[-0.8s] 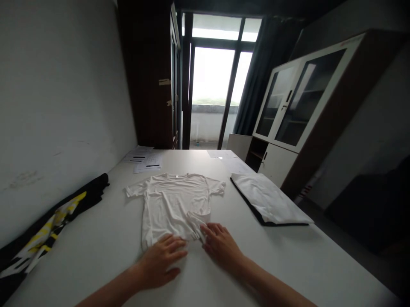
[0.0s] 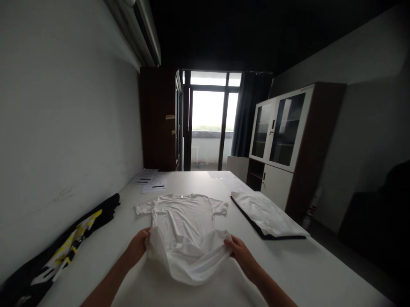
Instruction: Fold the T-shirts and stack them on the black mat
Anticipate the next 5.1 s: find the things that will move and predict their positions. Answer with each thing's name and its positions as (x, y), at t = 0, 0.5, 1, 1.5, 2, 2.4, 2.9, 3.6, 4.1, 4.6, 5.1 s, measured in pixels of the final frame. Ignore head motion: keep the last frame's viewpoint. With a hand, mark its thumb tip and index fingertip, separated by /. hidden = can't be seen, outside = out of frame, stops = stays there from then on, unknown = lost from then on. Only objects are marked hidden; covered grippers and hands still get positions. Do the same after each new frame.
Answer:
white short-sleeved T-shirt: (186, 229) (182, 242) (182, 247) (184, 254) (188, 253) (186, 256) (179, 257) (177, 260) (180, 254) (179, 254) (177, 257)
left hand: (151, 233)/(153, 237) (166, 242)/(168, 249) outside (191, 275)/(191, 280) (165, 229)/(165, 224) (164, 238)/(165, 232) outside outside outside outside outside
right hand: (223, 240)/(220, 242) (226, 246)/(229, 252) (228, 287)/(221, 290) (217, 240)/(214, 237) (213, 219)/(213, 212) (222, 213)/(224, 211) (225, 211)/(226, 210) (225, 208)/(228, 208) (221, 199)/(222, 196) (212, 199)/(210, 197) (217, 204)/(216, 203)

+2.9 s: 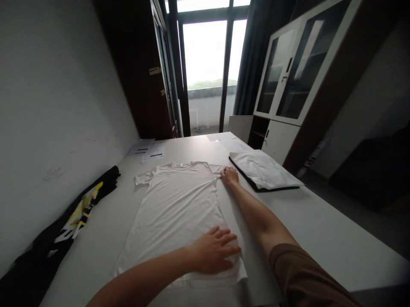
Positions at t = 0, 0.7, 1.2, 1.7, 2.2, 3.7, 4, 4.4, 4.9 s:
white short-sleeved T-shirt: (181, 212) (179, 215) (178, 213) (176, 213) (176, 215) (179, 206) stops
left hand: (234, 268)/(241, 250) (232, 263)/(244, 264) (234, 280)/(237, 279) (225, 257)/(230, 249) (242, 277)/(244, 264) (170, 171)/(166, 166) (161, 168)/(158, 165) (146, 172)/(143, 170) (137, 174)/(131, 175)
right hand: (222, 172)/(224, 171) (223, 169)/(226, 169) (219, 162)/(220, 158) (209, 162)/(207, 161) (215, 166)/(214, 166) (193, 166)/(195, 162) (200, 161)/(201, 157) (214, 166)/(213, 162) (214, 165)/(215, 160)

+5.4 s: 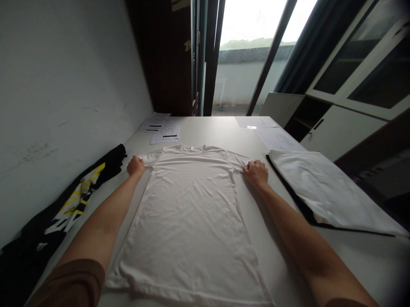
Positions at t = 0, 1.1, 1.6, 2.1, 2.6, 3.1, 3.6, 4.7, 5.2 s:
left hand: (142, 160)/(139, 160) (161, 158)/(161, 154) (171, 155)/(168, 149) (211, 193)/(214, 184) (246, 306)/(265, 272) (246, 286)/(257, 254) outside (243, 295)/(255, 269) (246, 254)/(249, 224)
right hand: (246, 166)/(249, 167) (235, 161)/(234, 158) (223, 158)/(222, 152) (235, 163)/(234, 158) (239, 165)/(237, 158) (234, 181)/(228, 172) (225, 212)/(217, 195) (239, 162)/(237, 157) (216, 164)/(215, 157)

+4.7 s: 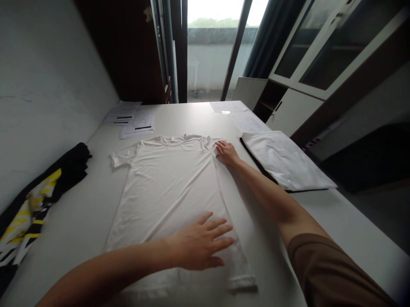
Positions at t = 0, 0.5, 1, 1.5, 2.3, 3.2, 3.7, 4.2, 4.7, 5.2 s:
white short-sleeved T-shirt: (171, 198) (174, 197) (174, 197) (176, 198) (174, 199) (172, 200) (173, 197) (173, 195) (172, 194) (171, 208)
left hand: (228, 270)/(237, 243) (229, 232)/(230, 205) (207, 187)/(211, 175) (159, 149)/(154, 143) (142, 151)/(138, 144) (152, 160)/(155, 154) (154, 160)/(154, 152) (164, 162)/(163, 152) (142, 185)/(143, 172) (142, 189)/(142, 176)
right hand: (217, 148)/(215, 144) (195, 153)/(194, 146) (199, 145)/(199, 139) (208, 147)/(212, 139) (211, 144)/(212, 139) (157, 215)/(144, 200) (147, 289)/(126, 263) (138, 278)/(124, 253) (119, 293)/(105, 269) outside

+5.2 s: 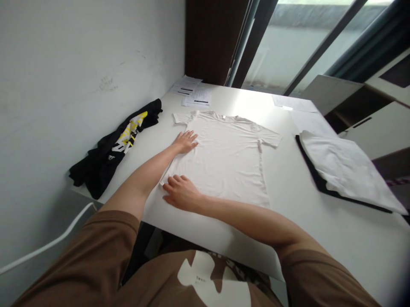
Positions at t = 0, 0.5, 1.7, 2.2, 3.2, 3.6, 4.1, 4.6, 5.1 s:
left hand: (198, 143)/(198, 135) (197, 143)/(198, 135) (198, 140)/(198, 135) (216, 140)/(212, 133) (209, 131)/(206, 125) (197, 125)/(193, 119) (204, 119)/(200, 114) (197, 120)/(195, 115) (203, 155)/(203, 146)
right hand: (165, 199)/(165, 189) (166, 191)/(167, 189) (164, 219)/(158, 205) (242, 140)/(247, 135) (245, 137)/(251, 131) (257, 136)/(264, 132) (261, 131)/(261, 126) (265, 135)/(265, 130) (240, 164)/(241, 154)

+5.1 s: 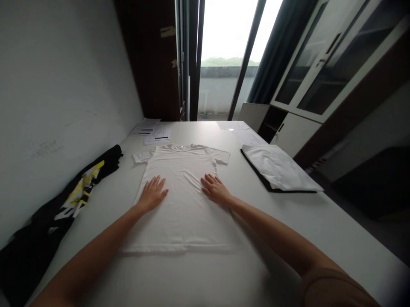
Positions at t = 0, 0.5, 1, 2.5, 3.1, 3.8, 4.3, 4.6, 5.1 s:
left hand: (168, 191)/(167, 181) (162, 219)/(166, 202) (171, 247)/(178, 222) outside/(183, 275) (141, 256)/(143, 259) (165, 255)/(169, 247) (237, 279)/(245, 259) (245, 269)/(246, 263) (247, 258)/(245, 251)
right hand: (202, 189)/(201, 179) (206, 230)/(199, 211) (208, 251)/(198, 231) (211, 302)/(191, 270) (218, 255)/(215, 257) (221, 214)/(217, 209) (224, 165)/(228, 160) (222, 163)/(225, 159) (224, 154)/(225, 152)

